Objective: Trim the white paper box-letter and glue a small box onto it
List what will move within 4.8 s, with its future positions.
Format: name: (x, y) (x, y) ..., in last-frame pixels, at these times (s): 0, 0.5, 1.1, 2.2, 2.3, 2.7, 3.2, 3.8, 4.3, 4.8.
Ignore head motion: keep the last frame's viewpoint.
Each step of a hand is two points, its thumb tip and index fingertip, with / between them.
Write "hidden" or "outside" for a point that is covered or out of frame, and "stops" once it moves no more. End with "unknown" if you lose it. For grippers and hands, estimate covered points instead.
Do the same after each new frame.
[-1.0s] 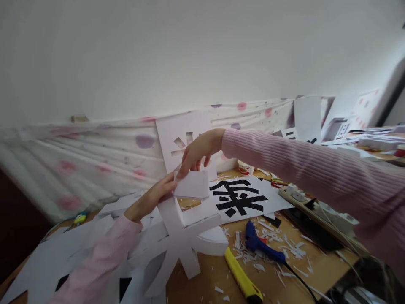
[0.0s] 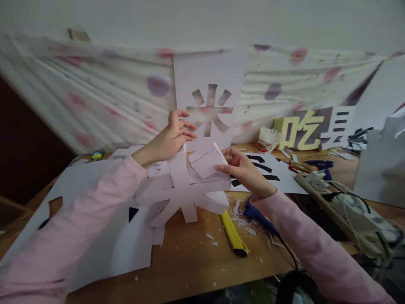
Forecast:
small white paper box: (208, 161) (206, 162) (207, 164) (219, 170) (218, 168) (221, 169) (223, 173) (224, 177) (225, 175) (228, 223)
white 米-shaped paper box-letter: (184, 191) (184, 191) (184, 191) (184, 191) (184, 191) (184, 191) (184, 191) (184, 191) (184, 191) (185, 204)
left hand: (188, 140)/(189, 119) (188, 142)/(189, 119) (204, 134)/(209, 126) (245, 159)/(234, 159) (241, 161)/(233, 153) (234, 157)/(230, 146) (240, 160)/(235, 150) (245, 165)/(236, 163) (232, 147)/(227, 142) (202, 173)/(200, 183)
right hand: (215, 166)/(222, 157) (214, 168)/(218, 158) (215, 171)/(212, 150) (229, 175)/(220, 151) (230, 174)/(221, 149) (232, 177)/(223, 150) (230, 178)/(224, 151) (233, 183)/(224, 154) (237, 189)/(225, 157) (220, 238)/(227, 203)

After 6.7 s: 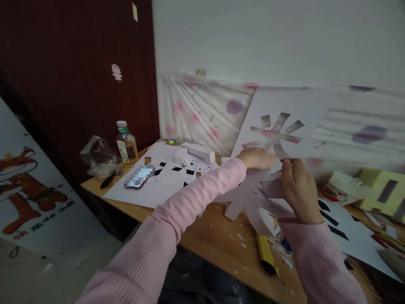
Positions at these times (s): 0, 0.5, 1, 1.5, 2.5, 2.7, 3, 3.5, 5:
small white paper box: (276, 187) (269, 185) (267, 184) (270, 186) (267, 182) (267, 182) (260, 168) (268, 169) (273, 185)
white 米-shaped paper box-letter: (250, 193) (242, 194) (238, 193) (239, 194) (237, 191) (237, 192) (233, 185) (239, 186) (238, 192)
right hand: (285, 162)/(280, 164) (280, 161)/(276, 161) (276, 160)/(272, 159) (277, 161)/(270, 162) (266, 162)/(268, 159) (267, 156)/(265, 156) (302, 162)/(292, 161) (289, 173)/(278, 170) (291, 174)/(276, 181)

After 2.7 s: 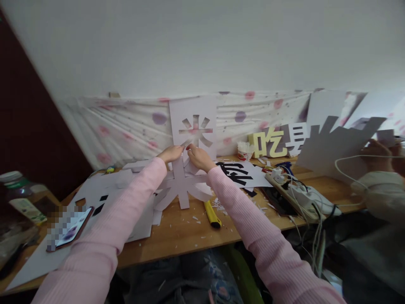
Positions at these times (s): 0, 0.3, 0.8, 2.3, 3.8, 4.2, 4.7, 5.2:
small white paper box: (192, 166) (189, 158) (193, 157) (190, 167) (186, 149) (171, 144) (189, 159) (190, 164)
white 米-shaped paper box-letter: (182, 184) (179, 180) (181, 177) (180, 175) (178, 172) (166, 166) (175, 179) (173, 183)
left hand: (188, 154)/(186, 151) (182, 148)/(180, 149) (177, 146)/(179, 147) (178, 177)/(175, 155) (172, 151)/(168, 143) (157, 148)/(156, 146) (174, 160)/(175, 151) (174, 164)/(175, 152)
right hand: (183, 148)/(185, 149) (204, 144)/(203, 145) (203, 154)/(200, 155) (195, 155)/(192, 163) (221, 150)/(214, 147) (209, 166)/(210, 165) (187, 164)/(187, 153) (188, 168)/(188, 157)

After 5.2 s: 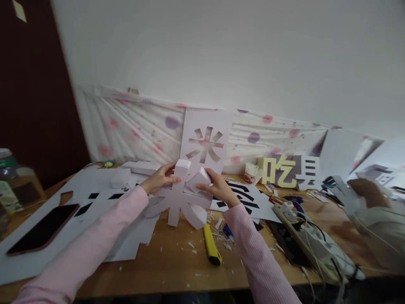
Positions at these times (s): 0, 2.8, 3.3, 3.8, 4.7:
small white paper box: (199, 181) (185, 163) (180, 166) (186, 154) (196, 161)
white 米-shaped paper box-letter: (176, 198) (169, 187) (166, 190) (176, 178) (187, 185)
left hand: (182, 178)/(185, 163) (171, 164)/(161, 148) (165, 166)/(157, 156) (175, 156)/(171, 154) (186, 162)/(184, 161)

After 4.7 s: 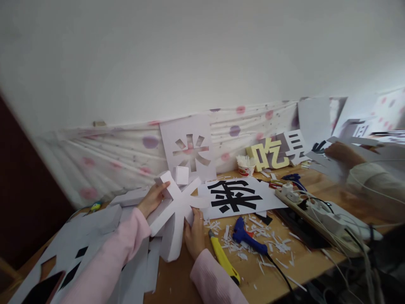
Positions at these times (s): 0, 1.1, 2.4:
small white paper box: (182, 176) (179, 179) (180, 187)
white 米-shaped paper box-letter: (179, 205) (179, 208) (174, 219)
left hand: (170, 182)/(169, 181) (168, 179)/(170, 181) (165, 196)/(166, 191)
right hand: (188, 219)/(190, 207) (188, 221)/(189, 209) (201, 200)/(196, 203)

